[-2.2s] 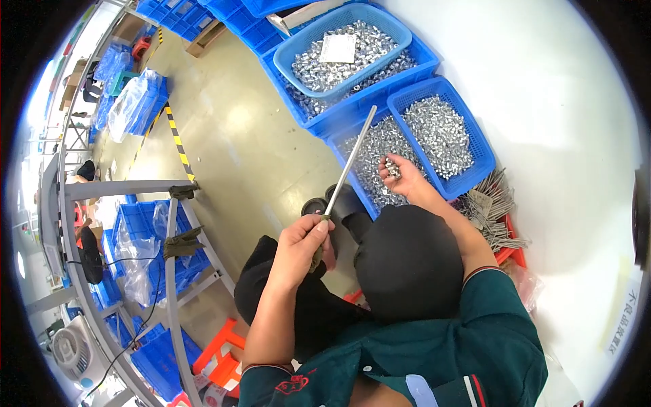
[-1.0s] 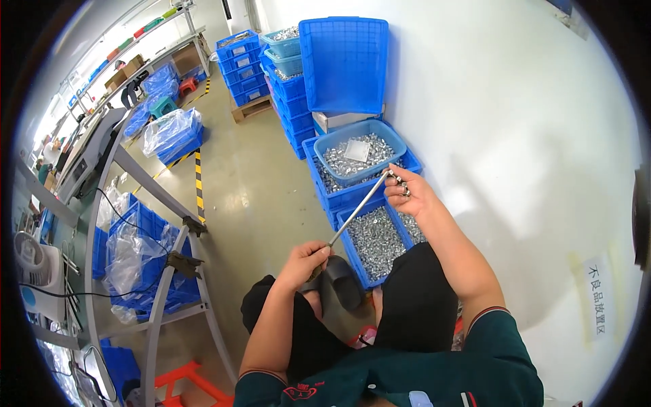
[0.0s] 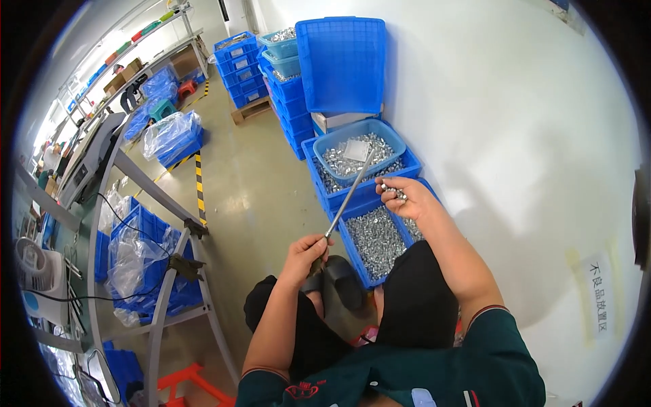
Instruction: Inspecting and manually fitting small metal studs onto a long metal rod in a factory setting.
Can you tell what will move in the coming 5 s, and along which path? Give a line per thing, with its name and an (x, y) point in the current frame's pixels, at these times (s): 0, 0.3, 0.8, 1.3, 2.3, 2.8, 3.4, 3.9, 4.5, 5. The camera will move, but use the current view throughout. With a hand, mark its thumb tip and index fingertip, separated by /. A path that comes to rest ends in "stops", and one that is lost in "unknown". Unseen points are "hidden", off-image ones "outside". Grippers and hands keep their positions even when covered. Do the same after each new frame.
long metal rod: (347, 198) (349, 208) (348, 215) (346, 205) (348, 215) (340, 199) (343, 210) (347, 216) (336, 198) (342, 209)
handful of small metal studs: (396, 192) (397, 188) (394, 187) (389, 189) (395, 190) (372, 217) (391, 189) (391, 188) (369, 212) (393, 186)
right hand: (386, 177)/(380, 181) (390, 169)/(385, 175) (385, 167)/(380, 172) (382, 168)/(372, 178) (385, 166)/(380, 171) (356, 206)/(350, 209) (381, 171)/(376, 177) (382, 168)/(375, 172) (355, 200)/(348, 205) (385, 167)/(377, 173)

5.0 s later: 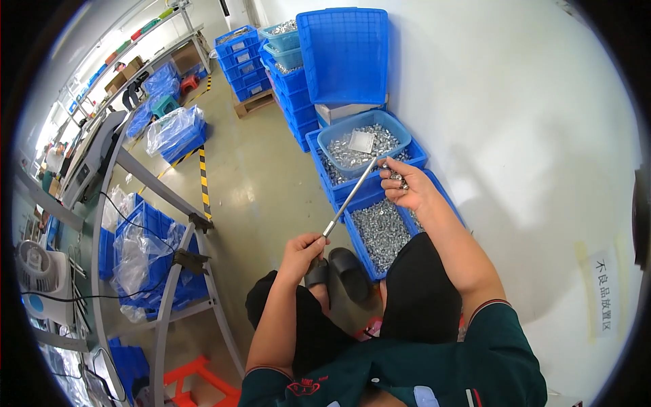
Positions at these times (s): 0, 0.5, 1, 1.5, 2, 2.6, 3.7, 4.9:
handful of small metal studs: (399, 178) (389, 188) (386, 192) (398, 183) (397, 181) (398, 178) (397, 172) (374, 216)
left hand: (323, 238)/(328, 242) (326, 240)/(331, 243) (323, 232)/(329, 235) (324, 240)/(329, 242) (324, 241)/(329, 244) (325, 243)/(330, 246) (336, 238)/(342, 244) (334, 228)/(340, 237)
right hand: (390, 158)/(382, 164) (371, 175)/(370, 178) (375, 176)/(369, 184) (387, 163)/(383, 169) (387, 165)/(383, 170) (390, 159)/(383, 164) (394, 151)/(386, 157) (354, 206)/(346, 208)

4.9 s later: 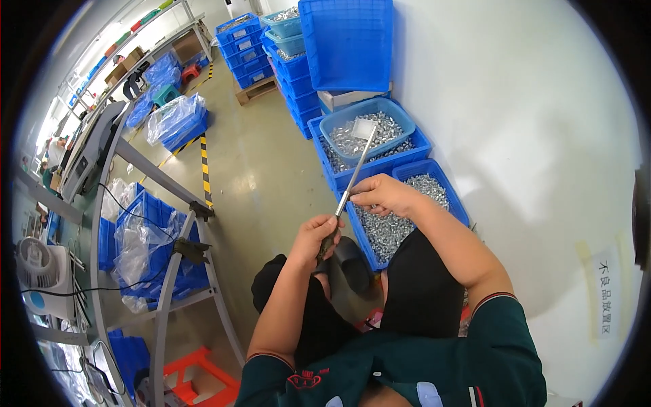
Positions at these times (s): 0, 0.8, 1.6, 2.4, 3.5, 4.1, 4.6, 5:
long metal rod: (353, 180) (347, 193) (353, 201) (349, 192) (351, 198) (351, 199) stops
handful of small metal studs: (376, 206) (397, 169) (405, 173) (394, 169) (403, 169) (407, 173) stops
left hand: (335, 218)/(341, 226) (325, 229)/(331, 236) (328, 231)/(333, 237) (327, 227)/(332, 233) (323, 232)/(327, 237) unknown
right hand: (356, 196)/(348, 197) (391, 153)/(380, 154) (385, 160)/(387, 159) (388, 151)/(385, 164) (392, 149)/(384, 154) (391, 156)/(386, 161) stops

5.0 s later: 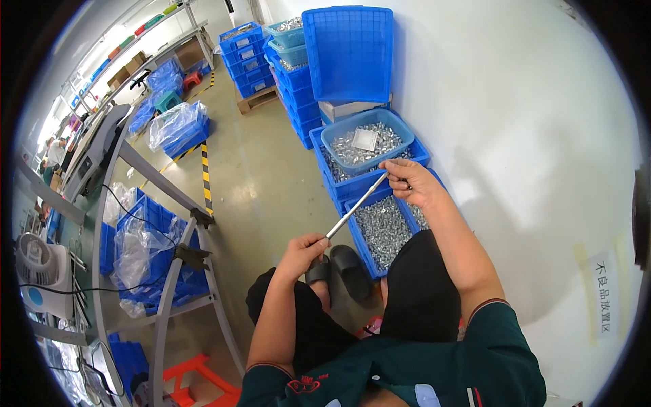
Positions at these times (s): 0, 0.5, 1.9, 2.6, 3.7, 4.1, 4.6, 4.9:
long metal rod: (352, 211) (354, 210) (352, 199) (351, 208) (354, 206) (355, 206) (354, 192) (351, 191)
handful of small metal studs: (406, 183) (406, 181) (396, 181) (390, 183) (398, 178) (403, 178) (395, 190) (392, 188)
left hand: (325, 240)/(329, 245) (328, 240)/(332, 244) (330, 233)/(335, 239) (330, 238)/(335, 243) (330, 241)/(334, 246) (328, 238)/(333, 243) (333, 226)/(338, 232) (331, 228)/(336, 233)
right hand: (389, 163)/(383, 167) (388, 161)/(385, 168) (389, 162)/(385, 171) (377, 167)/(375, 176) (391, 155)/(385, 164) (390, 160)/(388, 169) (380, 170)/(375, 181) (387, 174)/(382, 182)

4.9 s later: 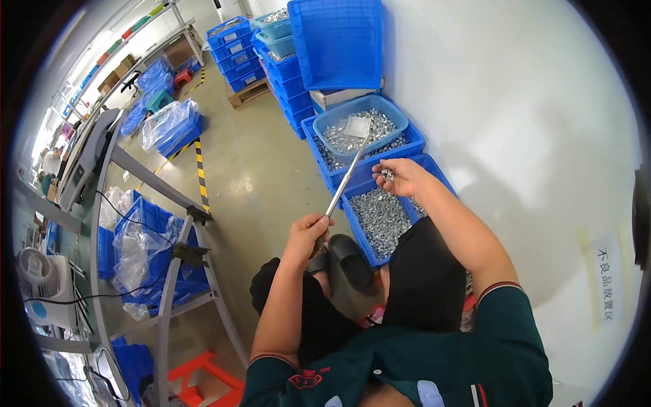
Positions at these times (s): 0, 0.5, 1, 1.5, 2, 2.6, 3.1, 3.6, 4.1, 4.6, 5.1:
long metal rod: (345, 180) (349, 191) (348, 197) (344, 186) (351, 194) (346, 186) (352, 193) (352, 197) (346, 183) (347, 191) (352, 193)
handful of small metal studs: (388, 175) (393, 162) (395, 165) (377, 179) (393, 162) (367, 195) (399, 161) (398, 165) (379, 190) (392, 167) (398, 161)
right hand: (382, 161)/(377, 170) (388, 145)/(384, 155) (382, 147)/(380, 156) (367, 168)/(361, 172) (388, 143)/(381, 149) (355, 187)/(349, 188) (391, 139)/(388, 151) (382, 148)/(388, 151) (367, 181)/(359, 180) (386, 150)/(379, 153) (388, 144)/(384, 149)

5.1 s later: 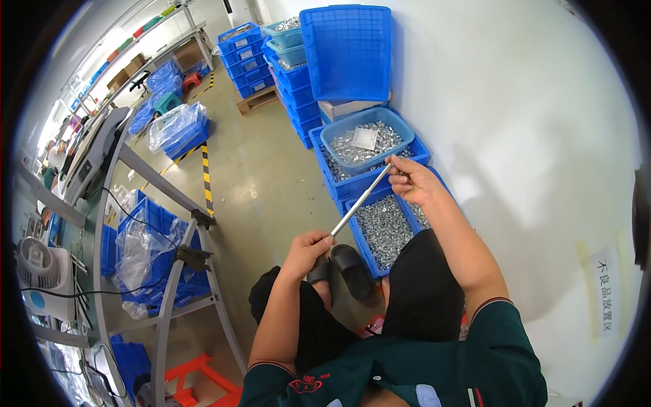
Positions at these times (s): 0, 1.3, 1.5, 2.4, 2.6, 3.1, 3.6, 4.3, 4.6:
handful of small metal studs: (403, 174) (408, 175) (402, 173) (392, 183) (395, 173) (396, 169) (396, 173) stops
right hand: (394, 157)/(390, 162) (400, 161)/(395, 155) (396, 160)/(389, 154) (386, 174)/(381, 168) (393, 166)/(390, 159) (394, 160)/(392, 150) (395, 165)/(389, 155) (395, 157)/(386, 158) (391, 161)/(383, 160)

